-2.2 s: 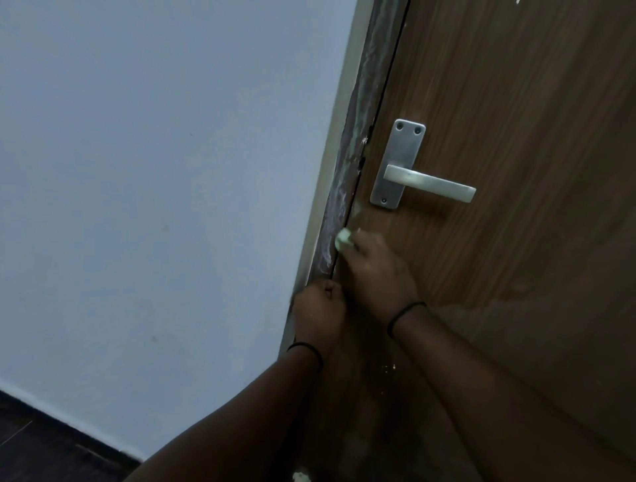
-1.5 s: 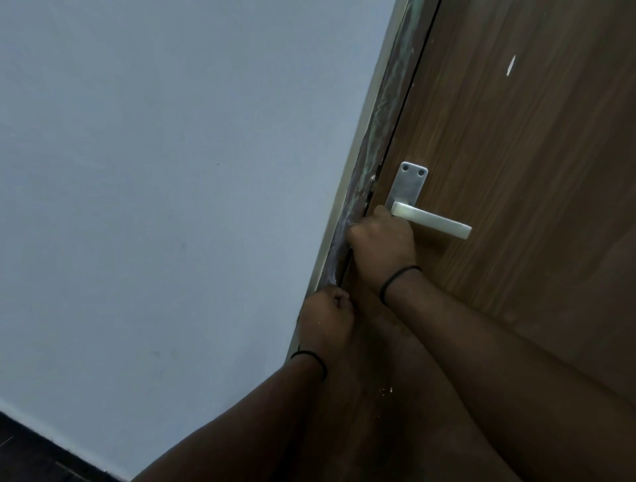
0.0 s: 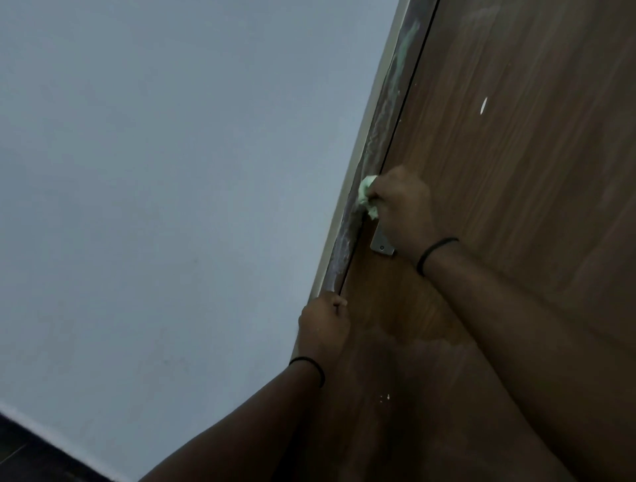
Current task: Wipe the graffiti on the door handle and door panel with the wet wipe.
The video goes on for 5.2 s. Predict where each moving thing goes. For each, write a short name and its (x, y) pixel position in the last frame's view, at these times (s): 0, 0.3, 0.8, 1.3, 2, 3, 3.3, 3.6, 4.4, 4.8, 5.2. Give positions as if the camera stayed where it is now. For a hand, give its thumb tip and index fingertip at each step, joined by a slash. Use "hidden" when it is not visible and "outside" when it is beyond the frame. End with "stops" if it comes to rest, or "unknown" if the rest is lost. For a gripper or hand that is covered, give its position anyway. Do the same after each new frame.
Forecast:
crumpled light green wet wipe: (368, 195) (362, 289) (343, 306) (333, 287) (326, 296) (339, 260) (337, 252) (333, 262) (363, 274) (366, 238) (355, 237)
left hand: (338, 303)/(347, 304) (343, 334)/(342, 333) (326, 345)/(327, 349) (328, 347)/(328, 340) (323, 353)/(327, 346) (341, 316)/(340, 300) (351, 307)/(331, 271) (353, 310)/(333, 275) (360, 277)/(353, 252) (361, 238)/(363, 231) (364, 269)/(356, 239)
right hand: (380, 201)/(367, 208) (374, 300)/(365, 299) (349, 309)/(350, 312) (346, 305)/(338, 294) (339, 300)/(340, 304) (354, 261)/(349, 258) (350, 253)/(345, 253) (345, 260)/(340, 261) (366, 277)/(357, 271) (404, 278)/(403, 278) (410, 281)/(411, 280)

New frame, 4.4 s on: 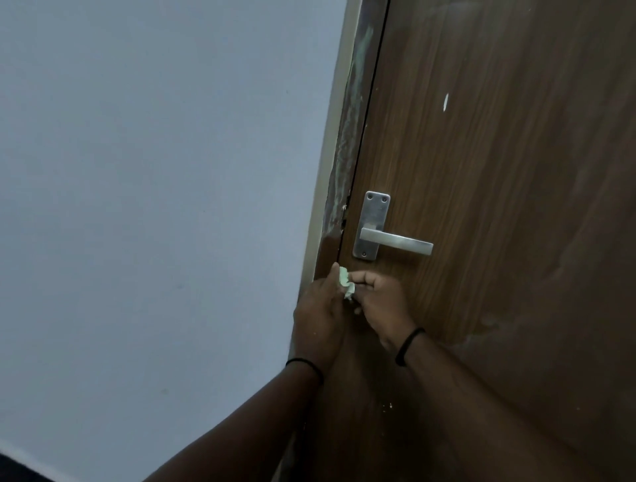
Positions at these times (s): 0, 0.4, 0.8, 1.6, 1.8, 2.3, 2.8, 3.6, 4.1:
crumpled light green wet wipe: (346, 282) (345, 246) (338, 246) (353, 217) (355, 214) (355, 210) (340, 238) (347, 192) (348, 176)
left hand: (341, 286)/(334, 261) (340, 246)/(342, 239) (350, 276)/(339, 247) (350, 240)/(341, 201) (348, 242)/(344, 200) (347, 233)/(344, 193) (346, 254)/(333, 229) (341, 198)/(337, 193) (346, 186)/(341, 180)
right hand: (350, 285)/(341, 280) (389, 282)/(387, 283) (396, 284)/(396, 283) stops

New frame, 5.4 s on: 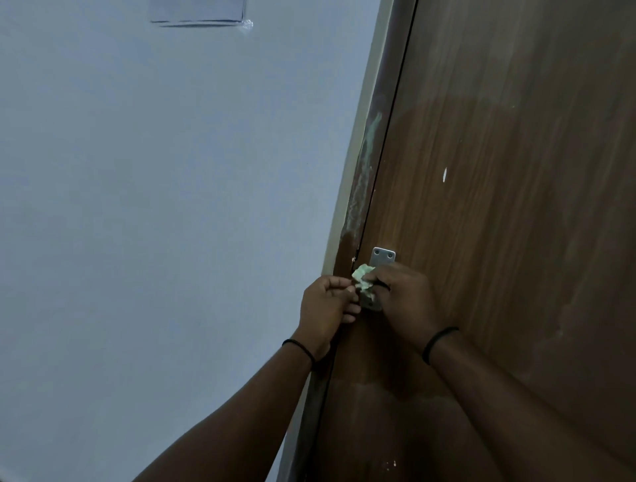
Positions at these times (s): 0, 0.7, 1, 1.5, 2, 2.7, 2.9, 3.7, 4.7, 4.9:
crumpled light green wet wipe: (364, 281) (345, 229) (345, 227) (347, 227) (358, 200) (350, 214) (343, 238) (361, 161) (373, 98) (364, 140)
left hand: (348, 290)/(351, 286) (353, 298)/(341, 255) (349, 298)/(337, 256) (347, 300)/(341, 257) (345, 300)/(341, 257) (347, 297)/(339, 255) (351, 297)/(339, 255) (354, 253)/(355, 210) (357, 241)/(355, 208) (359, 240)/(355, 208)
right hand: (378, 285)/(368, 279) (361, 239)/(353, 232) (358, 244)/(350, 245) (358, 229)/(354, 233) (371, 208)/(366, 213) (352, 225)/(349, 225) (347, 242)/(348, 248) (377, 170)/(366, 169) (394, 104)/(376, 104) (380, 151)/(369, 152)

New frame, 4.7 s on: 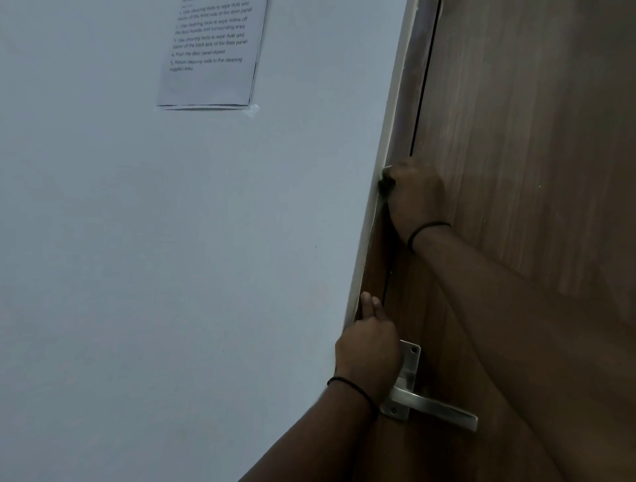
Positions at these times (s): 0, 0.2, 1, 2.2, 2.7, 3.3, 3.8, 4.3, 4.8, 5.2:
crumpled light green wet wipe: (385, 176) (377, 218) (399, 184) hidden (531, 445) (628, 381) (631, 423) (593, 455) outside outside
left hand: (373, 330)/(369, 289) (375, 328)/(369, 289) (374, 331)/(371, 290) (421, 329)/(415, 285) (443, 391)/(444, 343) (524, 392)/(520, 344) outside/(525, 429) outside/(458, 460) outside/(367, 458) outside/(355, 456)
right hand: (407, 182)/(387, 181) (395, 230)/(382, 230) (417, 186)/(405, 189) (485, 271)/(468, 233) outside/(536, 449) (629, 426)/outside (601, 462)/outside (546, 481)/(601, 459) outside outside

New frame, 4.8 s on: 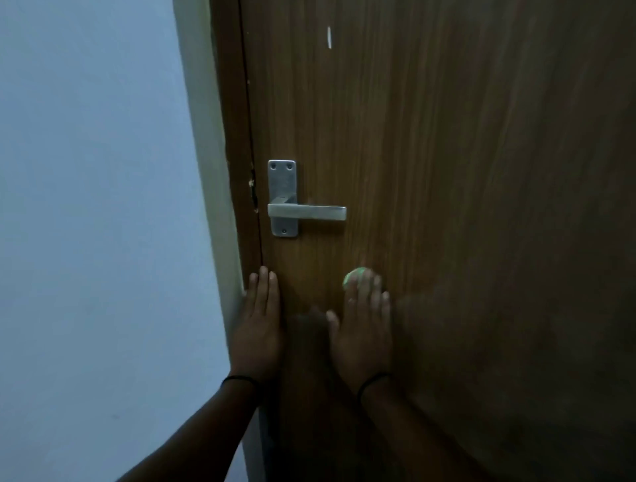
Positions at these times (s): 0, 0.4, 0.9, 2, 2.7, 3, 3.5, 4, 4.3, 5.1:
crumpled light green wet wipe: (355, 277) (291, 312) (419, 260) hidden (267, 214) (275, 211) (340, 187) (275, 197) (276, 176) (274, 157)
left hand: (285, 305)/(272, 277) (273, 315)/(262, 280) (284, 295)/(272, 262) (227, 226)/(237, 220) (239, 216)/(245, 208) (245, 214)/(252, 209) (247, 212)/(250, 205) (258, 207)/(269, 201) (251, 208)/(257, 198) (252, 198)/(260, 185)
right hand: (333, 313)/(356, 280) (309, 342)/(295, 308) (431, 268)/(422, 257) (257, 220)/(251, 213) (282, 220)/(270, 194) (290, 219)/(277, 201) (360, 196)/(337, 172) (287, 190)/(276, 188) (293, 166)/(284, 160) (284, 159)/(279, 154)

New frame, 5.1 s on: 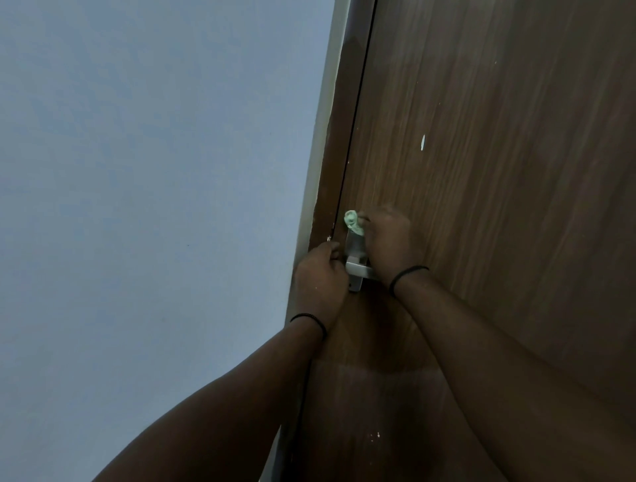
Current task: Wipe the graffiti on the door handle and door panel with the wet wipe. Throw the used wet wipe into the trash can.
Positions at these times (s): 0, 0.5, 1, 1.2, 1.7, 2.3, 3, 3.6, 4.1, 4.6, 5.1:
crumpled light green wet wipe: (354, 222) (414, 267) (357, 285) (356, 288) (345, 251) (379, 306) (514, 350) outside outside hidden hidden
left hand: (333, 254)/(340, 243) (329, 277)/(330, 267) (318, 279)/(325, 272) (319, 284)/(331, 291) (341, 251)/(340, 241) (374, 308)/(374, 304) (512, 352)/(510, 344) outside outside unknown
right hand: (362, 225)/(358, 220) (419, 271)/(415, 269) (360, 285)/(364, 287) (359, 289)/(360, 291) (355, 304)/(344, 297) (393, 315)/(391, 295) (522, 352)/(526, 342) outside unknown

